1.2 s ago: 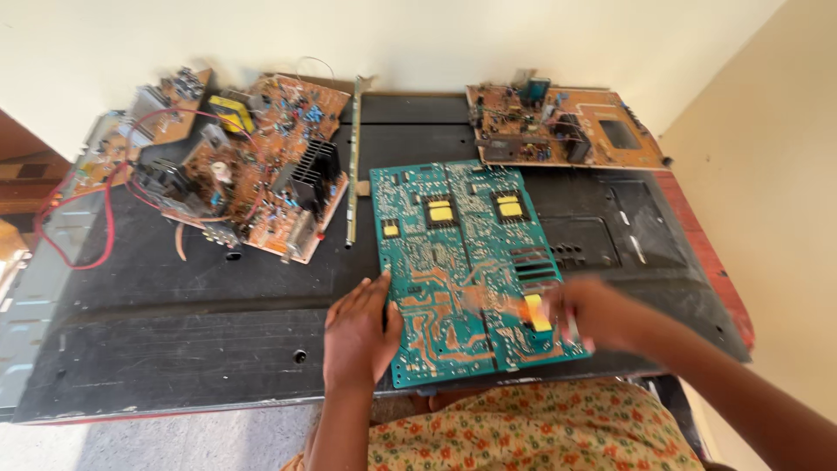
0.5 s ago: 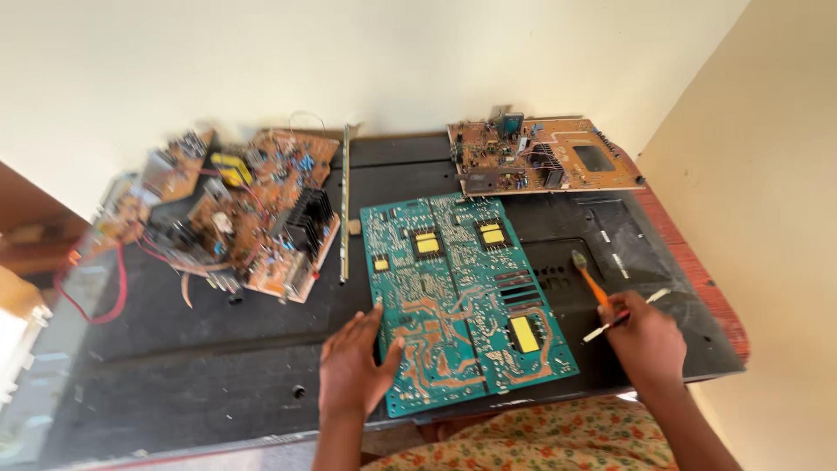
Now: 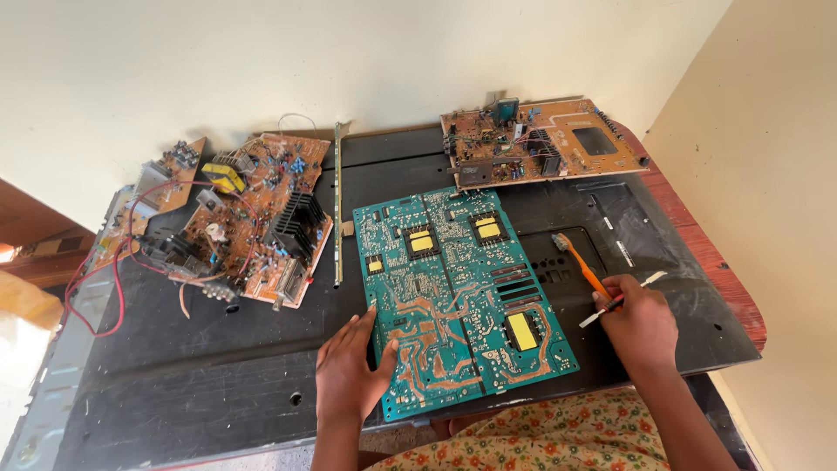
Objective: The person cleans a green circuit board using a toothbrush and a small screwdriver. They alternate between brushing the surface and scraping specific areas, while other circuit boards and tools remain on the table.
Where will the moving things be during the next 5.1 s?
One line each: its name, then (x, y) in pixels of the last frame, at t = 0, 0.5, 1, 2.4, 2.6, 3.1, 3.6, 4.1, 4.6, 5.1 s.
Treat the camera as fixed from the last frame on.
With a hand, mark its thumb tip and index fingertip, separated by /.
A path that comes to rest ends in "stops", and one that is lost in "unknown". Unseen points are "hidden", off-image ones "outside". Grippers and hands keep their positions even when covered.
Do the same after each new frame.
small red and black screwdriver: (620, 300) (613, 369) (537, 352) (529, 363) (532, 356) (527, 350) stops
right hand: (597, 292)/(611, 281) (582, 324)/(565, 318) (520, 329)/(523, 317) (509, 345)/(514, 340) (505, 342)/(512, 336) (511, 334)/(514, 316) (512, 338)/(512, 328) (512, 340)/(516, 328) (514, 338)/(515, 328) (513, 337)/(511, 323)

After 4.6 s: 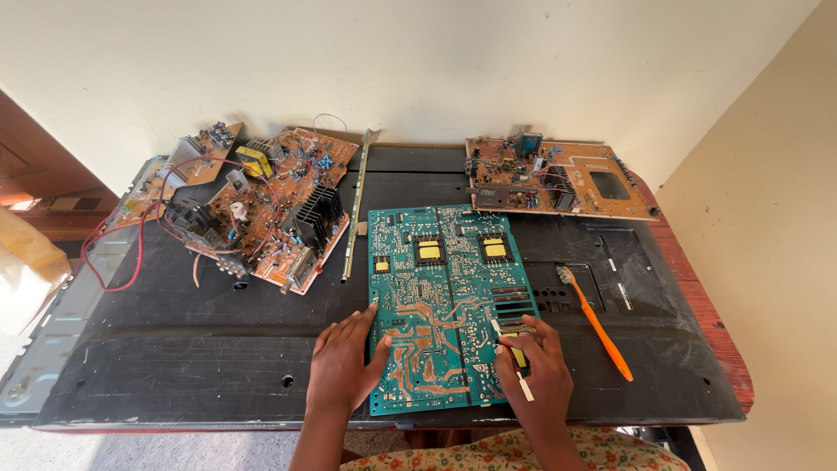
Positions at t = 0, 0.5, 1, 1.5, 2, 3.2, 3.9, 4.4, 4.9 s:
small red and black screwdriver: (513, 360) (517, 363) (513, 355) (514, 359) (511, 354) (511, 369) (506, 343) (504, 348) (500, 346)
left hand: (384, 339)/(370, 307) (384, 339)/(370, 306) (384, 339)/(370, 307) (385, 338)/(371, 307) (385, 338)/(371, 307) (380, 349)/(366, 308) stops
right hand: (505, 353)/(507, 344) (503, 352)/(504, 338) (503, 351)/(504, 337) (499, 345)/(503, 333) (498, 348)/(502, 334) (496, 361)/(499, 346) (490, 336)/(498, 328) stops

